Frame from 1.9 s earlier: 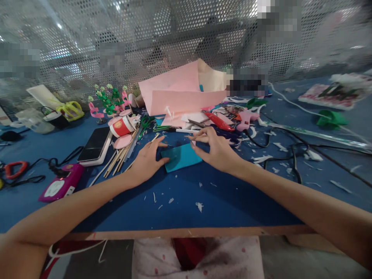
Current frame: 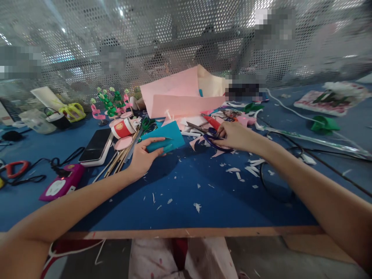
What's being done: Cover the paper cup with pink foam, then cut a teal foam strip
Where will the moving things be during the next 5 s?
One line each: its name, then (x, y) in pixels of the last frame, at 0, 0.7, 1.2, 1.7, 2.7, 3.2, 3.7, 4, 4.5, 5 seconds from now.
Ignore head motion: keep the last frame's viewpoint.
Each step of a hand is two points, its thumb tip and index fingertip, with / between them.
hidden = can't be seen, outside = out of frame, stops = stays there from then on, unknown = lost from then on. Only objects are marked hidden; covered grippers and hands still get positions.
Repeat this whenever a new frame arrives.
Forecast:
teal foam sheet: (166, 139) (165, 140) (165, 139) (165, 139) (166, 139) (166, 141) (168, 145) stops
large blue-handled scissors: (210, 135) (215, 123) (233, 117) (215, 124) hidden hidden (223, 104) (217, 105) (228, 102) (240, 95)
left hand: (166, 148)/(163, 139) (166, 148)/(164, 142) (166, 148)/(163, 139) (166, 148)/(164, 139) (166, 148)/(165, 140) (167, 149)/(166, 141) (168, 151)/(166, 135) (174, 147)/(166, 131) (211, 110)/(213, 112) (221, 131)/(215, 114)
right hand: (211, 141)/(216, 139) (213, 126)/(218, 130) (219, 116)/(226, 120) (212, 125)/(213, 128) unknown

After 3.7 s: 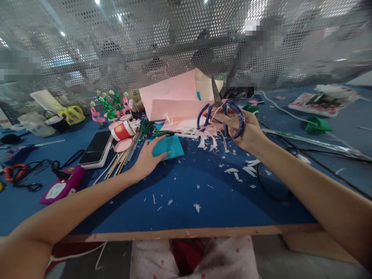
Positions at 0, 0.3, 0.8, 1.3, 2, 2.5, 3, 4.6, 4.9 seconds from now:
teal foam sheet: (169, 147) (167, 147) (168, 149) (168, 149) (168, 149) (173, 152) (171, 147) hidden (175, 136)
large blue-handled scissors: (221, 107) (216, 108) (225, 105) (237, 99) (241, 96) (243, 94) (209, 121) (214, 127) (218, 128)
left hand: (168, 153)/(166, 137) (175, 148)/(167, 133) (210, 113)/(212, 115) (220, 133)/(214, 116) (197, 119)/(202, 122) (188, 141)/(183, 123) (168, 154)/(157, 138) unknown
right hand: (219, 118)/(218, 114) (213, 124)/(215, 117) (219, 119)/(225, 113) (228, 109)/(230, 108) unknown

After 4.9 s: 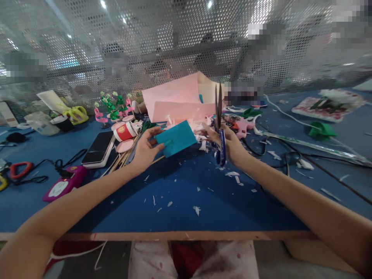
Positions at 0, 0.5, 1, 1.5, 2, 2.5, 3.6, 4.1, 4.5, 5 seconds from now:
teal foam sheet: (176, 138) (178, 139) (177, 137) (188, 130) (186, 129) (181, 132) (180, 139) (164, 122) (167, 123) (168, 122)
large blue-handled scissors: (219, 130) (212, 132) (219, 127) (226, 122) (220, 128) (220, 130) (209, 134) (214, 133) (207, 140) (205, 142)
left hand: (166, 146)/(161, 131) (168, 145)/(160, 134) (167, 144)/(157, 132) (170, 153)/(167, 130) (177, 156)/(167, 133) (182, 148)/(174, 134) (186, 152)/(183, 151) (169, 133)/(168, 131) (173, 135)/(171, 133) (174, 136)/(173, 134)
right hand: (203, 133)/(209, 132) (195, 146)/(207, 141) (200, 140)/(210, 138) (204, 133)/(216, 132) (197, 143)/(210, 139) (198, 148)/(209, 140) (192, 152)/(207, 143) (203, 135)/(208, 144) (198, 144)/(203, 151) (194, 145)/(204, 151)

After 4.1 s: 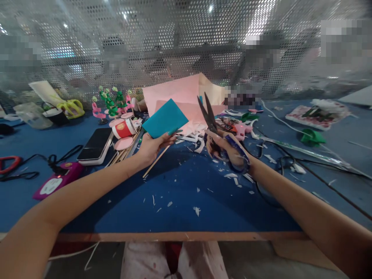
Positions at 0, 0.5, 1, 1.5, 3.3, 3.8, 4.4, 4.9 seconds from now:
large blue-handled scissors: (217, 134) (209, 141) (207, 143) (208, 143) stops
left hand: (171, 132)/(170, 130) (176, 134)/(174, 132) (178, 136)/(176, 133) (178, 136)/(176, 132) (178, 136)/(177, 134) (179, 137)/(177, 134) (180, 137)/(178, 130) (179, 137)/(178, 131)
right hand: (208, 135)/(211, 145) (201, 144)/(204, 152) (197, 145)/(206, 152) (197, 146)/(203, 152) (197, 149)/(202, 154) unknown

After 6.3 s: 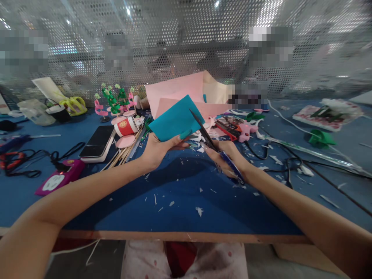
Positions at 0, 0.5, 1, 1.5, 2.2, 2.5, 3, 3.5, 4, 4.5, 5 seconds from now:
teal foam sheet: (177, 120) (178, 123) (181, 129) (181, 129) (181, 129) (181, 129) (183, 132) (183, 132) (184, 130) (185, 129) (188, 131)
large blue-handled scissors: (213, 145) (213, 145) (215, 147) (214, 147) (213, 146) (214, 146) (214, 146) (214, 146) (215, 144) (216, 144) (220, 139)
left hand: (184, 136)/(183, 125) (185, 139)/(183, 132) (189, 145)/(189, 142) (189, 145)/(188, 141) (190, 145)/(188, 141) (190, 145)/(188, 141) (193, 148)/(191, 146) (193, 149)/(192, 146) (186, 138)/(183, 135) (187, 139)/(184, 132) (188, 147)/(181, 145)
right hand: (201, 149)/(211, 156) (200, 149)/(213, 156) (202, 150)/(209, 156) (201, 152)/(209, 156) (202, 151)/(209, 158) (203, 152)/(207, 158) (202, 153)/(209, 156) (203, 152)/(211, 158) (203, 148)/(218, 152) (203, 149)/(210, 147) (211, 143)/(219, 139)

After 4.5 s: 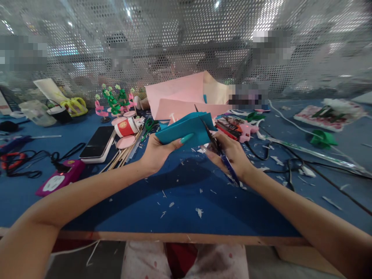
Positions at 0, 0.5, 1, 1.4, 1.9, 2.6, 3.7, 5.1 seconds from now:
teal foam sheet: (185, 130) (188, 132) (182, 143) (170, 113) (188, 132) (188, 134) (175, 104) (182, 116)
large blue-handled scissors: (216, 145) (220, 140) (217, 140) (221, 129) (236, 131) (227, 136) (212, 149) (213, 150)
left hand: (187, 139)/(184, 133) (188, 147)/(180, 146) (181, 149)/(187, 144) (171, 128)/(176, 116) (182, 144)/(203, 136) (186, 139)/(180, 107) (177, 121)/(171, 102) (184, 135)/(180, 112)
right hand: (203, 149)/(210, 148) (211, 143)/(219, 140) (209, 142)/(218, 137) (210, 136)/(221, 136) (214, 138)/(209, 139) (204, 143)/(210, 140) (198, 152)/(195, 154) (196, 155)/(201, 160)

